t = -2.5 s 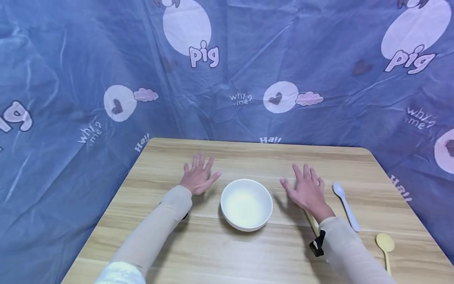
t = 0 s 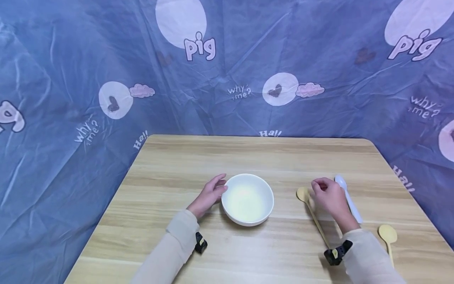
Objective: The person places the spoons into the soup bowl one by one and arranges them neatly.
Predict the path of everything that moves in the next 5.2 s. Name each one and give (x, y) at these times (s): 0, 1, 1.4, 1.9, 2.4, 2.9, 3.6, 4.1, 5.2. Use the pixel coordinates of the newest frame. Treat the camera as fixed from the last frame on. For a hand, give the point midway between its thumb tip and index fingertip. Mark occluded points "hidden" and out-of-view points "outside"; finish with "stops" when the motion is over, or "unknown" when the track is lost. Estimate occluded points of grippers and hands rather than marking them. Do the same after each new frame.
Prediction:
left hand: (230, 182) (230, 189) (231, 192) stops
right hand: (320, 183) (322, 194) (321, 198) (322, 204) (325, 212) (325, 221) (324, 226) (325, 226) (327, 221)

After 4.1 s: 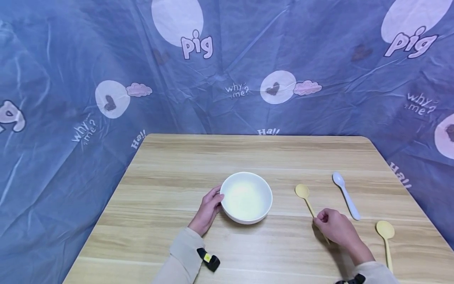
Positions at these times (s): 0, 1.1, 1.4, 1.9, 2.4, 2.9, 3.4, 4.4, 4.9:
long-handled yellow spoon: (311, 210) (312, 207) (313, 205) (314, 204) (316, 203) (317, 201) stops
right hand: (323, 223) (325, 218) (326, 217) (327, 214) (329, 211) (329, 208) (330, 206) (332, 202) (334, 201)

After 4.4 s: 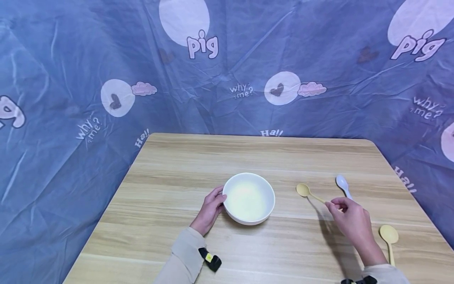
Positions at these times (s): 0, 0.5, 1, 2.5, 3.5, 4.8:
long-handled yellow spoon: (321, 200) (321, 200) (321, 198) (318, 196) (318, 201) (308, 194)
right hand: (336, 205) (337, 204) (339, 201) (339, 199) (336, 195) (327, 187)

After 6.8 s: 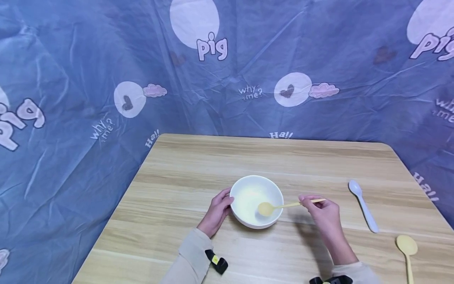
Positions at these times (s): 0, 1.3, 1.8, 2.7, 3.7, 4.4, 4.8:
long-handled yellow spoon: (289, 205) (276, 204) (273, 204) (270, 203) (266, 202) stops
right hand: (306, 199) (293, 200) (290, 199) (286, 197) (288, 196) (299, 197) (307, 200)

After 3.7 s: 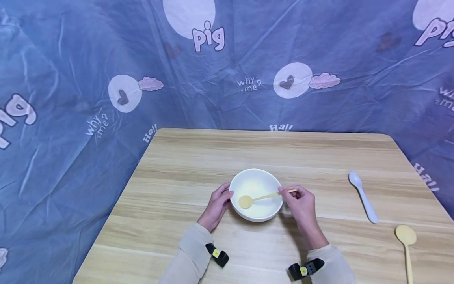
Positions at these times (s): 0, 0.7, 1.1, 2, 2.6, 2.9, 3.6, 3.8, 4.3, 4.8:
right hand: (287, 191) (299, 192) (307, 194) (322, 197) (333, 198) (337, 198) (348, 201) (352, 202) (360, 205) (371, 210)

